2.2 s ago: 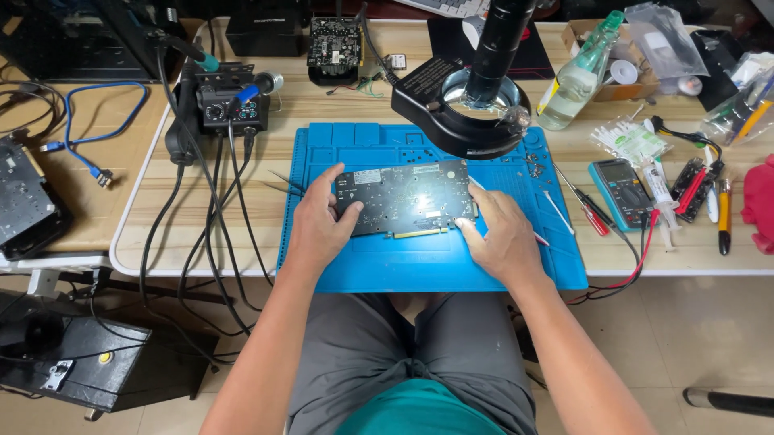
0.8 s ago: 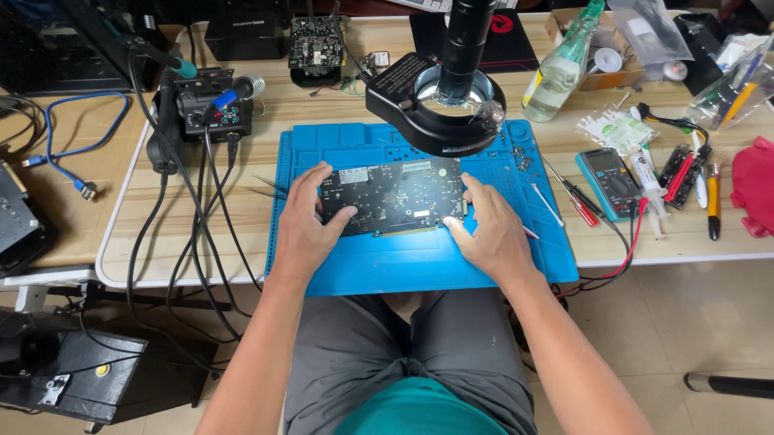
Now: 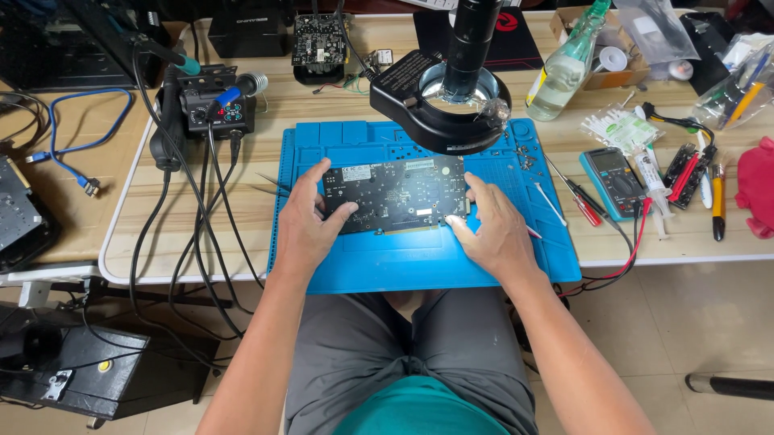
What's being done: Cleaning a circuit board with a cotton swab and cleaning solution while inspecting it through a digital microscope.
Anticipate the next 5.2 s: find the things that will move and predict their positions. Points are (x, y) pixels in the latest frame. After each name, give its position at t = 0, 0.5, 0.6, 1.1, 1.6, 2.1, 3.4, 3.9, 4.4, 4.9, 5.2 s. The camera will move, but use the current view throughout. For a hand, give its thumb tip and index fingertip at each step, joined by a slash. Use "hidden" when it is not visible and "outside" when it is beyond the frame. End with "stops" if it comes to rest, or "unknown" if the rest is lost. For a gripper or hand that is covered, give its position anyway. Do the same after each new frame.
pink and white toothbrush: (507, 209) (507, 209) (507, 209) (507, 209) (507, 209) (507, 209) (507, 209) (507, 209) (490, 202) stops
left hand: (351, 206)/(325, 164) (351, 205)/(330, 167) (350, 205)/(330, 169) (350, 204)/(331, 168) (349, 204)/(330, 166) (350, 204)/(330, 168) (352, 204)/(332, 168) (352, 205)/(332, 167) (349, 207)/(335, 174) (377, 237)/(345, 169) (377, 237)/(345, 169)
right hand: (454, 220)/(466, 178) (451, 217)/(460, 181) (450, 217)/(451, 190) (430, 237)/(426, 227) (427, 236)/(425, 226) (428, 236)/(426, 228) (460, 214)/(466, 189) (461, 217)/(470, 181) (487, 211)/(488, 187) (500, 201)/(497, 195) (496, 202)/(490, 199)

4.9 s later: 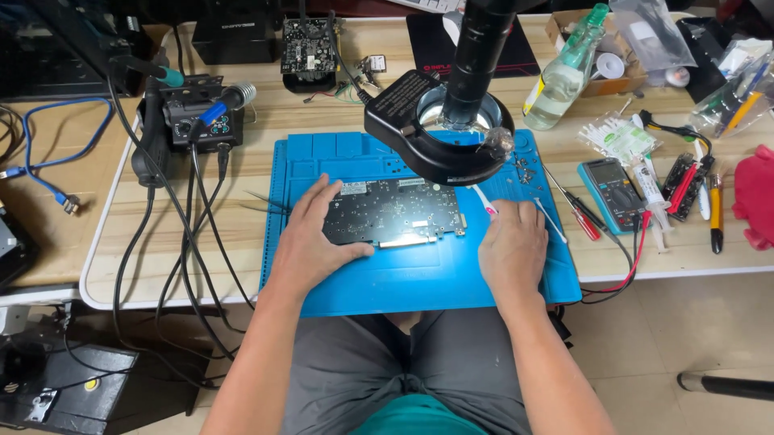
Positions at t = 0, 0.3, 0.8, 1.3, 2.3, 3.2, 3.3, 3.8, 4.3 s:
pink and white toothbrush: (493, 213) (490, 215) (484, 224) (476, 245) (474, 239) (480, 233) (491, 229) (511, 221) (475, 237)
right hand: (498, 213)/(495, 206) (494, 215)/(488, 211) (479, 225)/(480, 233) (472, 254)/(475, 239) (468, 245)/(468, 219) (471, 238)/(473, 217) (470, 227)/(476, 216) (503, 229)/(506, 215) (487, 249)/(477, 237)

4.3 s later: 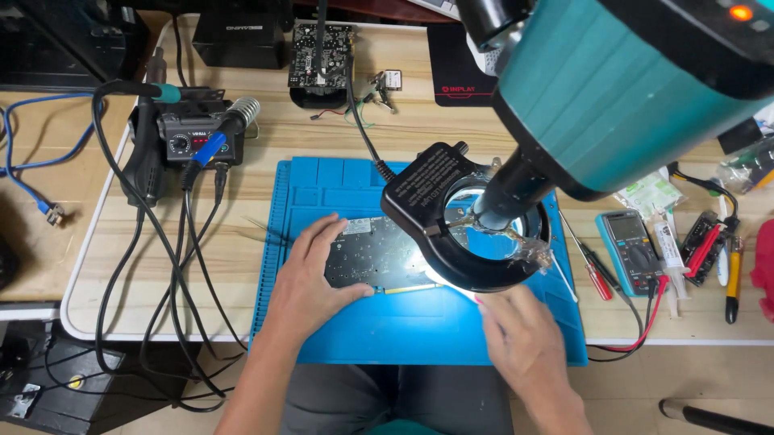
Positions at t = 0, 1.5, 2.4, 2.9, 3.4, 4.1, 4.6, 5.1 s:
pink and white toothbrush: (476, 297) hidden (547, 302) (565, 276) (579, 256) (580, 273) stops
left hand: (369, 291)/(345, 220) (367, 290)/(347, 221) (369, 292)/(349, 225) (368, 290)/(353, 235) (368, 288)/(354, 237) (369, 288)/(347, 233) (353, 268)/(337, 237) (341, 254)/(332, 235)
right hand: (487, 307)/(478, 291) (535, 287)/(533, 283) (435, 308)/(436, 297) (547, 288)/(544, 275) (582, 272)/(587, 264) (494, 281)/(495, 264) (472, 282)/(474, 266) (477, 280)/(479, 264)

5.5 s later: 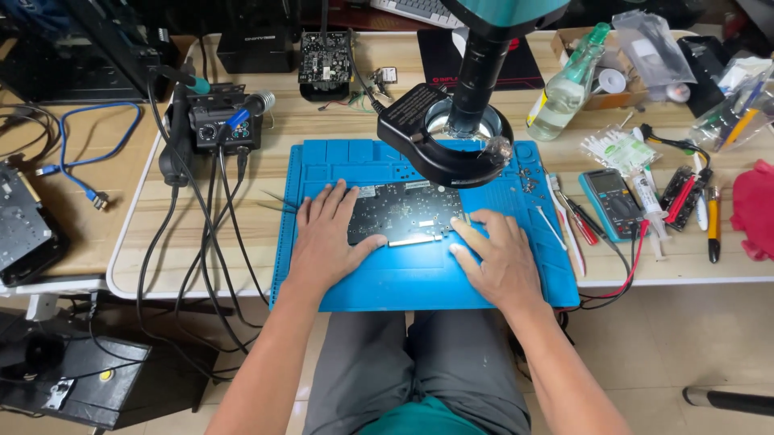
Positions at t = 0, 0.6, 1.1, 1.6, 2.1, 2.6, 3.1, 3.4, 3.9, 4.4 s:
black tweezers: (281, 203) (281, 203) (281, 203) (281, 203) (281, 203) (281, 203) (281, 203) (281, 203) (295, 209) (439, 285)
left hand: (384, 238)/(355, 190) (385, 243)/(356, 193) (385, 250)/(354, 193) (379, 252)/(355, 189) (376, 233)/(340, 179) (377, 236)/(340, 180) (344, 210)/(332, 178) (313, 214)/(318, 194) (297, 239)/(294, 223) (428, 327)/(425, 310)
right hand: (456, 247)/(457, 222) (413, 284)/(423, 231) (421, 277)/(430, 227) (450, 225)/(468, 192) (451, 227)/(469, 194) (448, 230)/(470, 193) (447, 232)/(469, 197) (449, 228)/(468, 201) (459, 226)/(463, 211) (440, 293)/(421, 294)

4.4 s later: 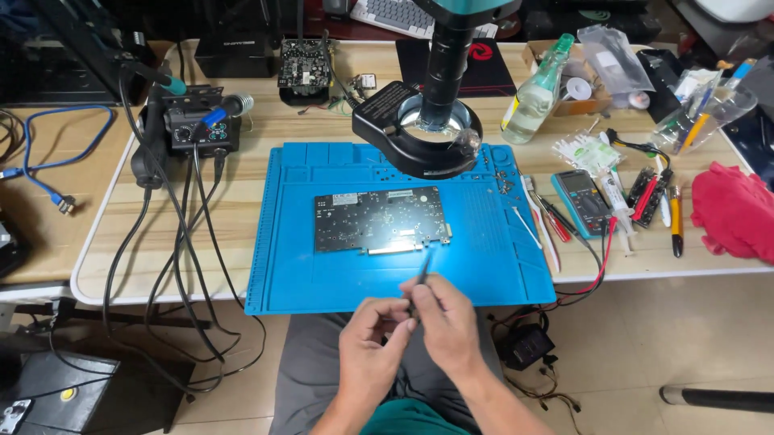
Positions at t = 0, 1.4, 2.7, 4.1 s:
black graphics card circuit board: (381, 220) (380, 207) (383, 232) (405, 208)
left hand: (411, 320)/(407, 304) (348, 249)/(324, 182) (332, 241)/(331, 250) (369, 209)/(372, 184)
right hand: (422, 285)/(404, 288) (445, 227)/(455, 227) (452, 221)/(444, 195) (428, 222)/(430, 211)

